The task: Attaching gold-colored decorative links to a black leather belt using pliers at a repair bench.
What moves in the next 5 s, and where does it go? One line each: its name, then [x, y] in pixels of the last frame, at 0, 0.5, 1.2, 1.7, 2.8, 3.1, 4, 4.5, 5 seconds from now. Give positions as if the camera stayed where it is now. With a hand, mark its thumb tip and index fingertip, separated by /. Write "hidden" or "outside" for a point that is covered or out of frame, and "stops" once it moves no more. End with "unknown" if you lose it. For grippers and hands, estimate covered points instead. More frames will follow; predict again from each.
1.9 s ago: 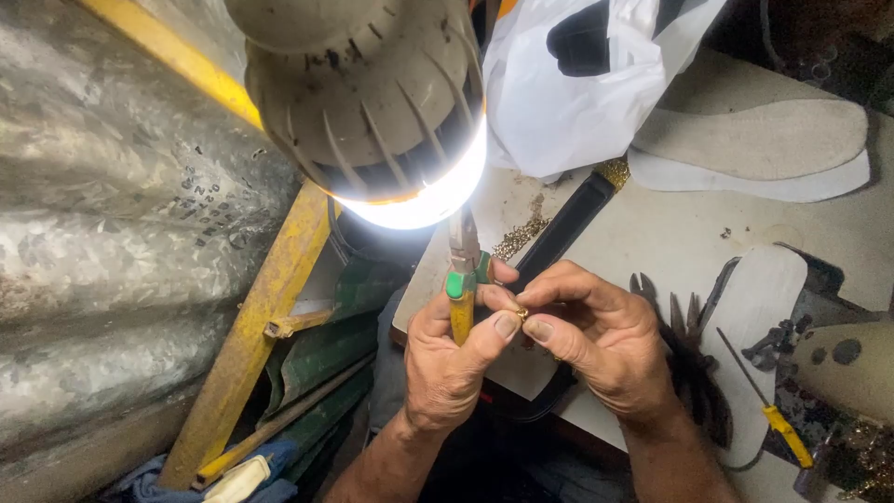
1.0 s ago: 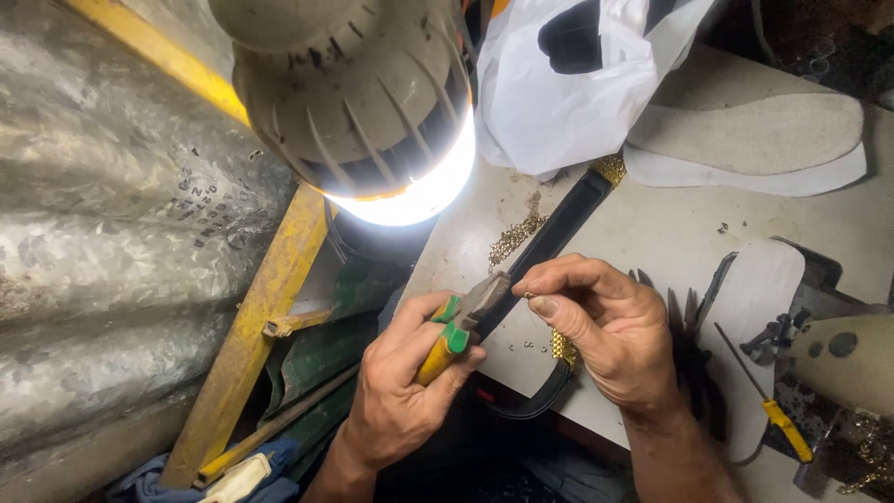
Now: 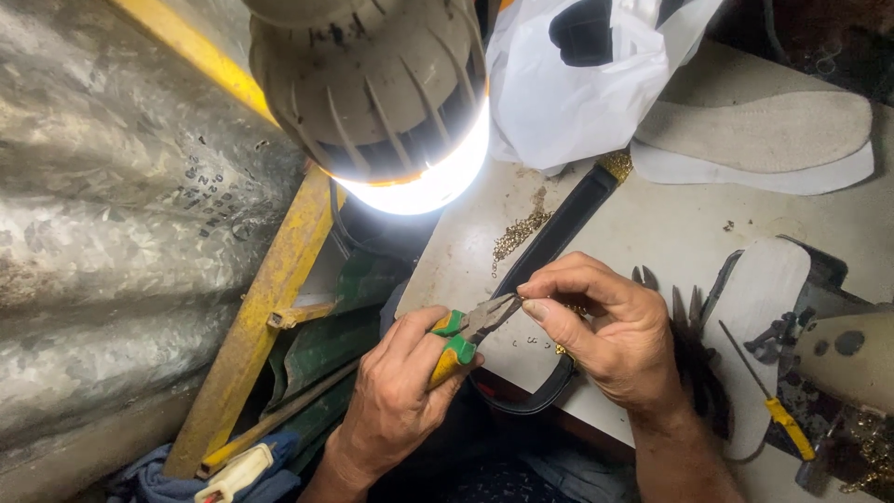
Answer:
yellow and green pliers: [455, 337] [465, 344] [466, 338] [463, 333] [465, 342] [474, 346] [481, 357] [484, 356] [495, 366]
yellow-handled screwdriver: [773, 404] [773, 404] [773, 404] [773, 404] [774, 400] [773, 416] [585, 424] [585, 407] [574, 423]
short gold chain piece: [521, 296] [522, 291] [524, 289] [522, 289] [538, 310] [540, 324] [546, 323] [551, 322] [566, 328]
left hand: [475, 359]/[452, 346] [482, 367]/[474, 358] [484, 355]/[458, 360] [472, 343]/[450, 350] [482, 365]/[458, 370] [491, 372]/[468, 373] [496, 381]/[474, 370] [498, 376]/[473, 374] [504, 385]/[485, 384]
right hand: [532, 306]/[527, 297] [529, 302]/[527, 287] [534, 296]/[531, 285] [535, 295]/[530, 286] [762, 418]/[784, 397] [766, 414]/[784, 410] [594, 449]/[579, 387] [584, 432]/[579, 371] [567, 431]/[558, 369]

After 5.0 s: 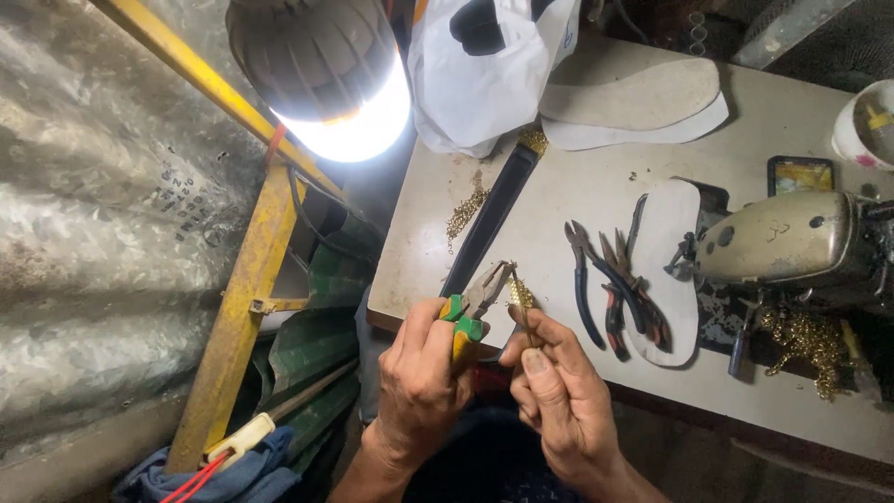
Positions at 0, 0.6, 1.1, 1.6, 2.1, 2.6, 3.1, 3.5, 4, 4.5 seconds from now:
yellow and green pliers: [461, 317] [465, 332] [470, 336] [461, 309] [467, 311] [468, 330] [468, 327] [468, 330] [464, 339] [459, 344]
yellow-handled screwdriver: [532, 345] [514, 336] [519, 326] [590, 276] [607, 212] [628, 210] stops
short gold chain piece: [513, 272] [507, 276] [510, 276] [499, 279] [503, 279] [517, 283] [527, 281] [525, 279] [518, 291] [516, 293]
left hand: [471, 332]/[455, 335] [479, 348]/[479, 348] [496, 353]/[501, 358] [479, 326]/[471, 339] [480, 336]/[477, 334] [479, 349]/[485, 346] [465, 343]/[453, 351] [465, 351]/[455, 351] [464, 365]/[468, 358] [460, 369]/[463, 358]
right hand: [531, 361]/[516, 314] [509, 364]/[516, 316] [516, 357]/[518, 309] [601, 291]/[596, 268] [598, 249]/[609, 217] [526, 286]/[515, 272] [534, 289]/[535, 277] [533, 285]/[528, 274] [523, 294]/[516, 287] [522, 299]/[516, 285]

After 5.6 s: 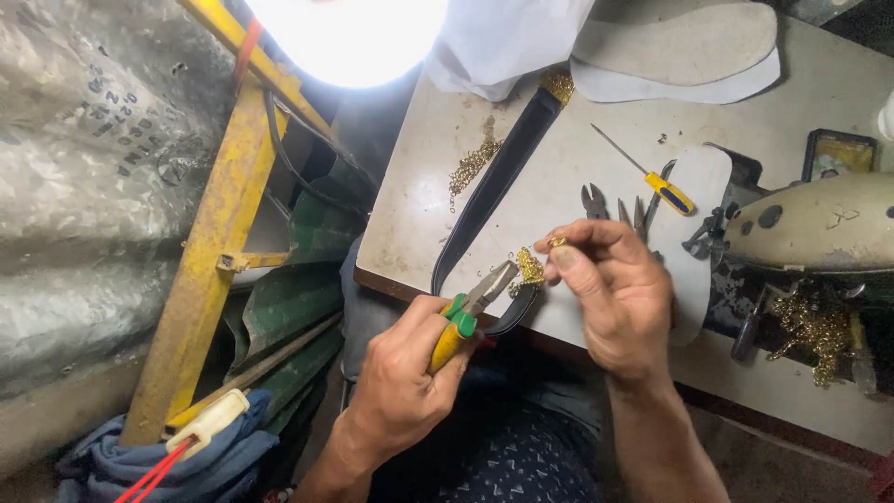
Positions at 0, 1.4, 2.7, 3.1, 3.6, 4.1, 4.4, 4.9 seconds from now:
yellow and green pliers: [460, 316] [454, 295] [470, 271] [467, 293] [464, 297] [461, 293] stops
black leather belt with gold ends: [460, 238] [468, 237] [496, 209] [478, 235] [463, 242] [458, 238] [462, 237] [467, 233]
short gold chain piece: [556, 245] [606, 193] stops
left hand: [473, 343]/[472, 328] [483, 315]/[483, 322] [501, 309]/[502, 309] [488, 328]/[493, 335] [482, 333]/[487, 329] [479, 327]/[488, 329] [483, 325]/[485, 323] [483, 325]/[494, 319]
right hand: [560, 255]/[565, 238] [559, 286]/[568, 260] [534, 348]/[526, 335] [530, 361]/[521, 345] [526, 372]/[511, 335] [520, 361]/[519, 349] [526, 360]/[514, 332] [519, 366]/[510, 344]

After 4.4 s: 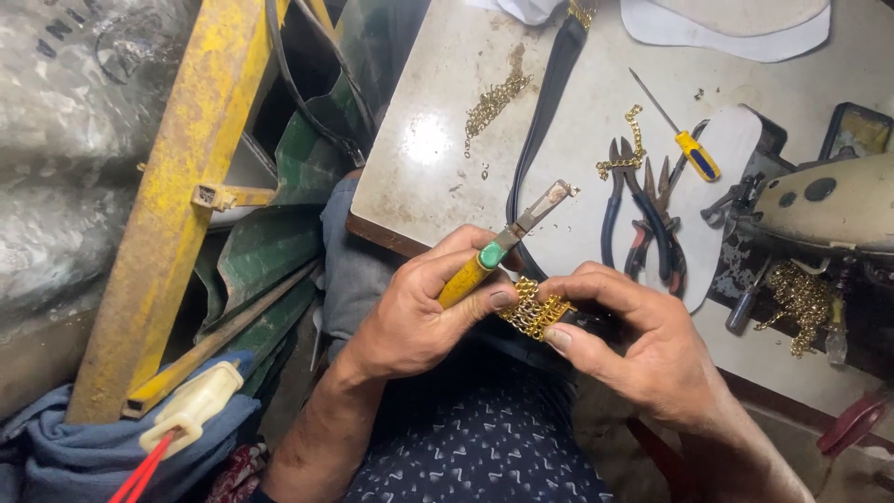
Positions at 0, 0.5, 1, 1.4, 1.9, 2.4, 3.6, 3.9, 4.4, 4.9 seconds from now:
yellow and green pliers: [492, 256] [494, 252] [496, 257] [475, 269] [460, 312] [463, 312] [468, 345] [465, 344] [467, 341] [470, 338]
black leather belt with gold ends: [515, 190] [519, 185] [523, 185] [525, 183] [532, 181] [534, 182] [539, 187] [537, 194] [537, 188] [541, 182]
left hand: [514, 293]/[512, 290] [513, 293]/[521, 286] [508, 296]/[520, 274] [491, 305]/[496, 291] [459, 321]/[432, 329] [455, 313]/[435, 326] [481, 373]/[473, 374] [481, 375]/[465, 382] [480, 373]/[460, 381] [483, 369]/[468, 378]
right hand: [551, 332]/[537, 300] [543, 337]/[532, 313] [529, 342]/[513, 323] [558, 319]/[536, 294] [572, 305]/[562, 278] [563, 301]/[560, 270] [547, 292]/[550, 263] [545, 293]/[564, 279] [543, 291]/[556, 280] [554, 292]/[552, 285]

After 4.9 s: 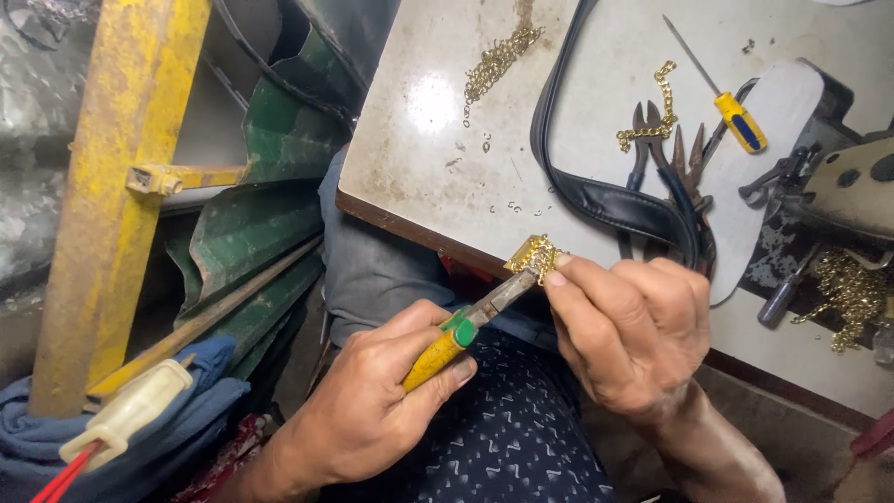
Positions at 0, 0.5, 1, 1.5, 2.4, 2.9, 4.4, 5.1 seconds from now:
yellow and green pliers: [460, 330] [479, 338] [483, 330] [489, 329] [500, 329] [490, 324] [480, 347] [478, 353]
black leather belt with gold ends: [542, 156] [548, 149] [553, 147] [552, 146] [563, 142] [569, 142] [571, 153] [566, 153]
left hand: [471, 365]/[457, 373] [486, 373]/[474, 371] [479, 343]/[457, 357] [484, 342]/[459, 365] [514, 365]/[498, 375] [500, 364]/[507, 339] [478, 389]/[504, 383] [476, 389]/[478, 402]
right hand: [552, 285]/[551, 276] [581, 292]/[577, 298] [577, 281]/[581, 281] [579, 273]/[585, 280] [587, 278]/[594, 266] [596, 280]/[598, 267] [581, 331]/[568, 315] [581, 330]/[572, 319]

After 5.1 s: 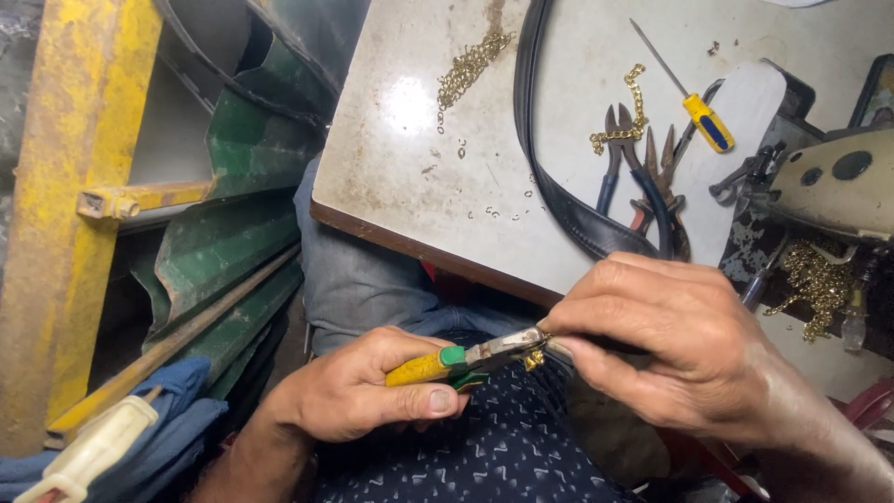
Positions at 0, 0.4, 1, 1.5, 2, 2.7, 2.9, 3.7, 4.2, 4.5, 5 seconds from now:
yellow and green pliers: [455, 363] [454, 360] [467, 367] [456, 379] [458, 376] [457, 375] [462, 372] [429, 330] [383, 299] [377, 304] [383, 397]
black leather belt with gold ends: [534, 162] [533, 163] [534, 163] [533, 170] [532, 172] [532, 173] [535, 168] [540, 166] [518, 176] [497, 180] [530, 167]
left hand: [454, 401]/[458, 413] [461, 395]/[428, 408] [475, 395]/[459, 390] [457, 420]/[428, 423] [447, 421]/[482, 414] [451, 416]/[437, 427] [457, 415]/[481, 422] [411, 350]/[403, 352] [391, 328]/[377, 320] [381, 350]/[368, 322] [402, 439]/[421, 403]
right hand: [554, 339]/[546, 328] [549, 339]/[545, 326] [566, 343]/[557, 321] [558, 359]/[546, 336] [573, 365]/[545, 339] [559, 364]/[539, 341] [557, 349]/[546, 330] [576, 350]/[568, 329] [599, 259]/[575, 255] [565, 269]/[542, 262] [576, 323]/[555, 307]

